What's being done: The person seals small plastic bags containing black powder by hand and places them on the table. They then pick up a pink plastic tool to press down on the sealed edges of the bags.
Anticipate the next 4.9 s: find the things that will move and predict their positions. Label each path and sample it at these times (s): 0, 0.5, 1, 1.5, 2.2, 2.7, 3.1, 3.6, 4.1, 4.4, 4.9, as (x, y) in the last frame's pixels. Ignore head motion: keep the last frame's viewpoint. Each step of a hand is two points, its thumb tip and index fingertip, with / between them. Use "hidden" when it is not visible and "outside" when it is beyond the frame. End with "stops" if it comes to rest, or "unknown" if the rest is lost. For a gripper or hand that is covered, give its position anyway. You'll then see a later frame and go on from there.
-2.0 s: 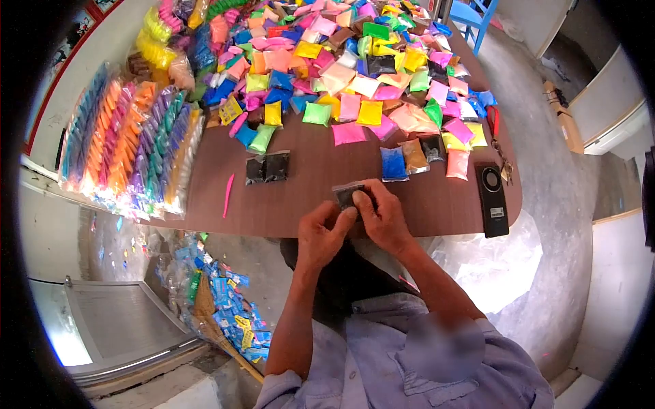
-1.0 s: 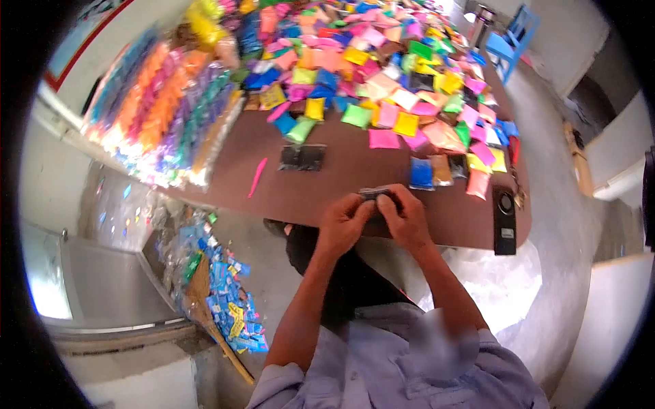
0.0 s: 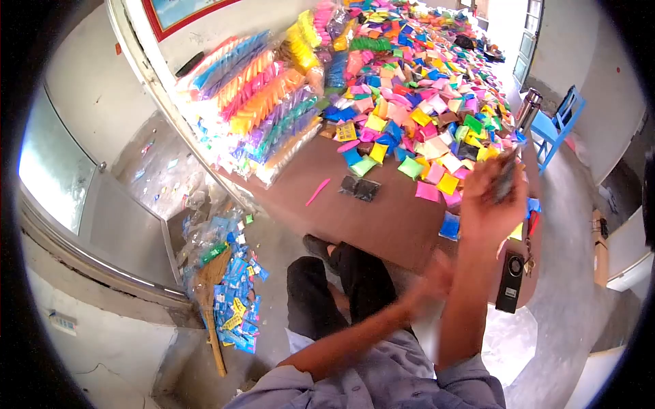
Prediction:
small plastic bag of black powder: (505, 178) (623, 169) (480, 238) (393, 286) (395, 280) (414, 251) (430, 237) (434, 232) (430, 232) (426, 232) (423, 235)
left hand: (444, 270)/(454, 276) (455, 304)/(474, 307) (354, 265)/(429, 283) (390, 292)/(393, 281) (386, 281)/(390, 281) (414, 258)/(416, 257) (425, 240)/(424, 241) (424, 238)/(421, 243) (424, 239)/(420, 240) stops
right hand: (515, 162)/(504, 147) (633, 170)/(620, 130) (511, 212)/(486, 209) (398, 292)/(397, 289) (400, 281)/(400, 281) (424, 251)/(422, 253) (441, 234)/(436, 236) (439, 233)/(440, 231) (434, 236)/(438, 230) (431, 237)/(432, 232) (429, 238)/(429, 234)

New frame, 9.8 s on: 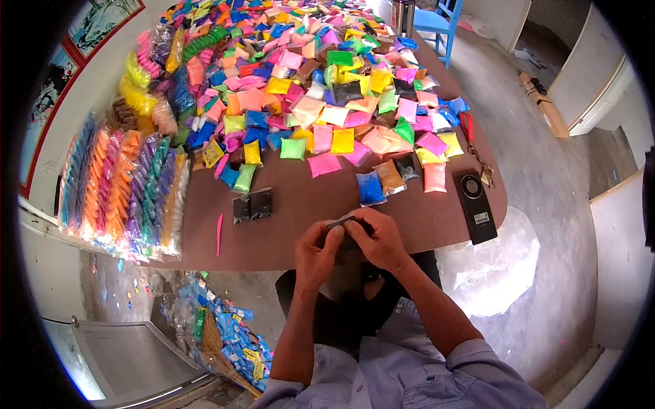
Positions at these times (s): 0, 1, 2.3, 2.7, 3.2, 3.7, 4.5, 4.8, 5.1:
left hand: (340, 227)/(342, 226) (337, 228)/(339, 226) (341, 229)/(341, 234) (339, 230)/(339, 230) (335, 229)/(334, 231) (340, 232)/(332, 212) (332, 228)/(335, 224) (339, 226)/(339, 221) (336, 228)/(338, 229)

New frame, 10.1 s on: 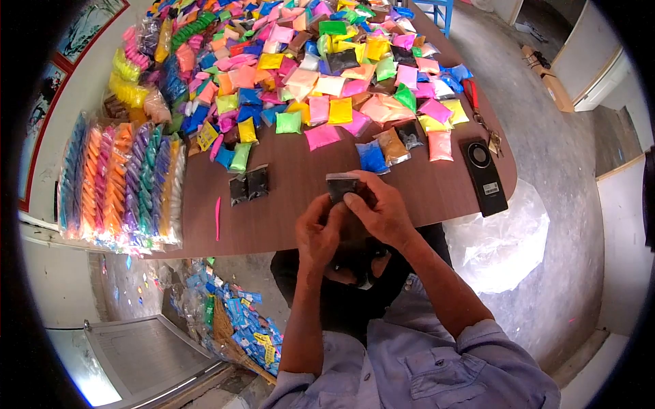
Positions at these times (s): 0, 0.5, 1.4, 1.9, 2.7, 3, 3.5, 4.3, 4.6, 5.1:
small plastic bag of black powder: (342, 187) (344, 187) (340, 194) (339, 197) (341, 198) (341, 200) (339, 197) (333, 197) (338, 202) (339, 209)
left hand: (342, 205)/(340, 195) (338, 203)/(338, 195) (337, 204)/(337, 196) (337, 203)/(337, 196) (335, 202)/(337, 197) (336, 204)/(336, 199) (334, 203)/(335, 200) (333, 202)/(333, 197) (335, 203)/(336, 202) (329, 201)/(333, 205)
right hand: (350, 197)/(349, 176) (351, 199)/(350, 176) (352, 200)/(348, 188) (350, 201)/(347, 190) (350, 200)/(348, 195) (349, 201)/(346, 195) (348, 202)/(346, 191) (348, 208)/(346, 198) (346, 214)/(345, 200) (346, 215)/(344, 202)

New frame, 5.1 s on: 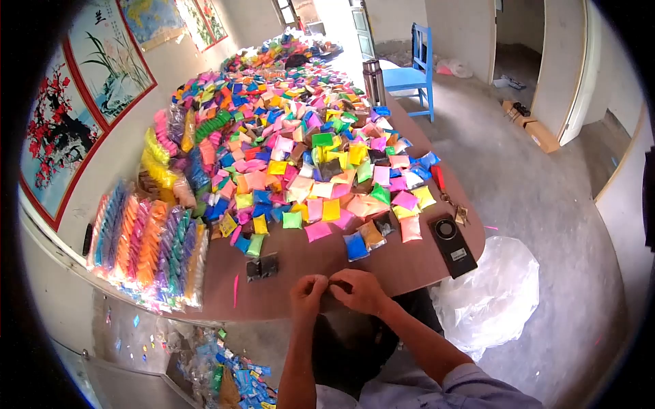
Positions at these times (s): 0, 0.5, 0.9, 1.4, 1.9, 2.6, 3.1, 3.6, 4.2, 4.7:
small plastic bag of black powder: (329, 283) (322, 278) (320, 276) (320, 273) (322, 277) (328, 274) stops
left hand: (321, 278)/(325, 281) (318, 280)/(319, 281) (318, 277)/(320, 282) (315, 279)/(317, 283) (318, 279)/(320, 282) (324, 281)/(326, 280) (327, 282)/(329, 280) (333, 284)/(334, 278) (332, 285)/(330, 278) (327, 285)/(327, 280)

